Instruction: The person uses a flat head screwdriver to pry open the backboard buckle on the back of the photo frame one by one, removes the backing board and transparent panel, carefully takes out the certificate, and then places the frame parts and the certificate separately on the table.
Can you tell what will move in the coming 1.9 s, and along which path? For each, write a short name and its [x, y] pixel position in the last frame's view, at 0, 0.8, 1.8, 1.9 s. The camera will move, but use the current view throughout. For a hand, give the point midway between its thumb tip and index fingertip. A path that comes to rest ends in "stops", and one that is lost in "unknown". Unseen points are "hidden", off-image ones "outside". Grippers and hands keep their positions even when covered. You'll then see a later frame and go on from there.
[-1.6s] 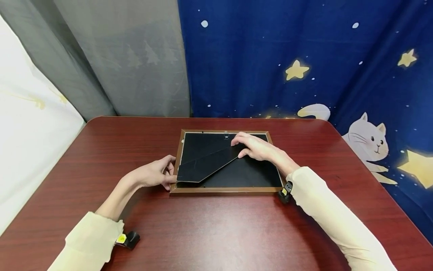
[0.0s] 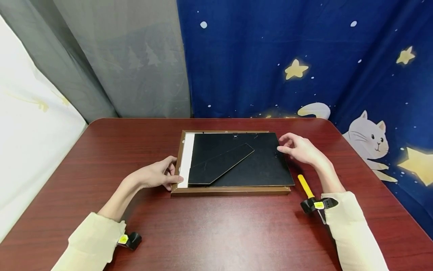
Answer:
black backing board: [239, 159] [241, 154] [244, 146] [249, 143]
right hand: [275, 145] [276, 141] [286, 132] [290, 132]

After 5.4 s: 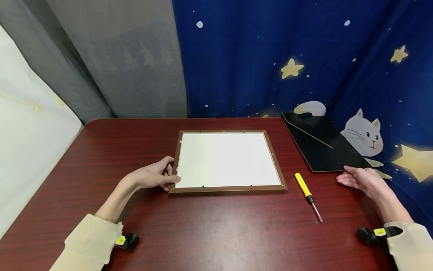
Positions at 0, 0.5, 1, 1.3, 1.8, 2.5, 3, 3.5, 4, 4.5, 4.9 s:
brown wooden photo frame: [226, 162] [226, 162] [227, 169] [227, 173] [229, 176] stops
paper certificate: [226, 160] [226, 160] [226, 167] [226, 171] [226, 170] [226, 170] [226, 171] [226, 170] [229, 173] [232, 170] [230, 166]
left hand: [173, 171] [173, 172] [173, 179] [171, 179] [178, 158] [182, 159] [182, 160] [183, 161] [183, 163] [188, 155] [211, 153]

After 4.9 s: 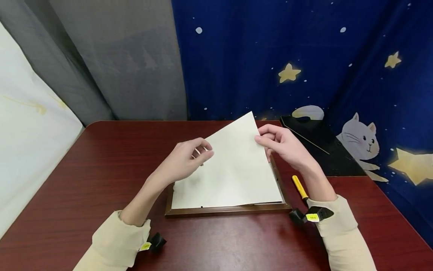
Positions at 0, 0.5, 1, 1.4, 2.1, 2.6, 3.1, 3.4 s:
paper certificate: [227, 166] [221, 168] [222, 175] [223, 167] [223, 127] [214, 109] [218, 103] [224, 105]
left hand: [209, 153] [228, 157] [234, 158] [226, 155] [187, 127] [160, 109] [158, 100] [168, 108]
right hand: [252, 138] [235, 146] [231, 146] [231, 146] [242, 141] [255, 134] [267, 123] [273, 121]

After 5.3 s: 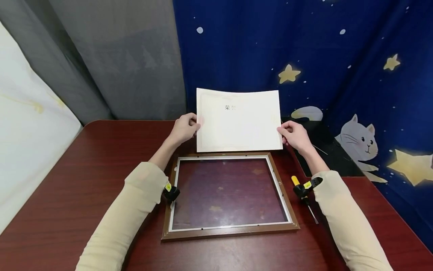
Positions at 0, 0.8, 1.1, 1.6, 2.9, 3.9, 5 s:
paper certificate: [239, 121] [248, 134] [248, 140] stops
left hand: [195, 124] [203, 147] [205, 150] [209, 150] [203, 141] [177, 157] [174, 166]
right hand: [276, 130] [283, 142] [284, 147] [286, 146] [283, 144] [265, 160] [269, 165]

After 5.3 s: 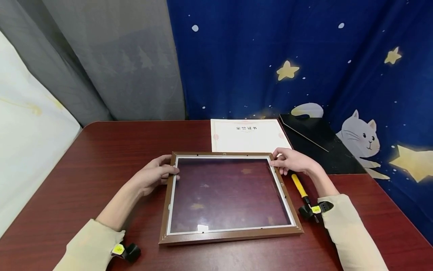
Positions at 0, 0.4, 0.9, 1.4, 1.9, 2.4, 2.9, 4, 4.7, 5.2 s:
transparent plastic panel: [227, 193] [227, 191] [226, 189] [226, 188] [226, 193] [226, 194] [226, 195] [221, 190] [209, 166] [187, 137]
left hand: [173, 164] [171, 160] [172, 156] [175, 158] [174, 165] [177, 170] [173, 167] [173, 169] [158, 151] [138, 131]

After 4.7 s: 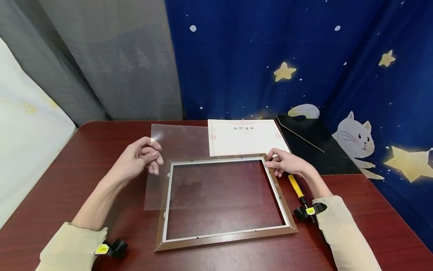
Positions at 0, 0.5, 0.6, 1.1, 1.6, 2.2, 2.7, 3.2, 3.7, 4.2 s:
transparent plastic panel: [206, 167] [185, 137] [181, 131] [169, 116] [161, 111] [157, 124] [157, 137] [159, 139] [160, 143] [160, 143]
left hand: [155, 152] [135, 132] [131, 127] [120, 114] [115, 109] [112, 115] [115, 126] [119, 128] [123, 137] [127, 137]

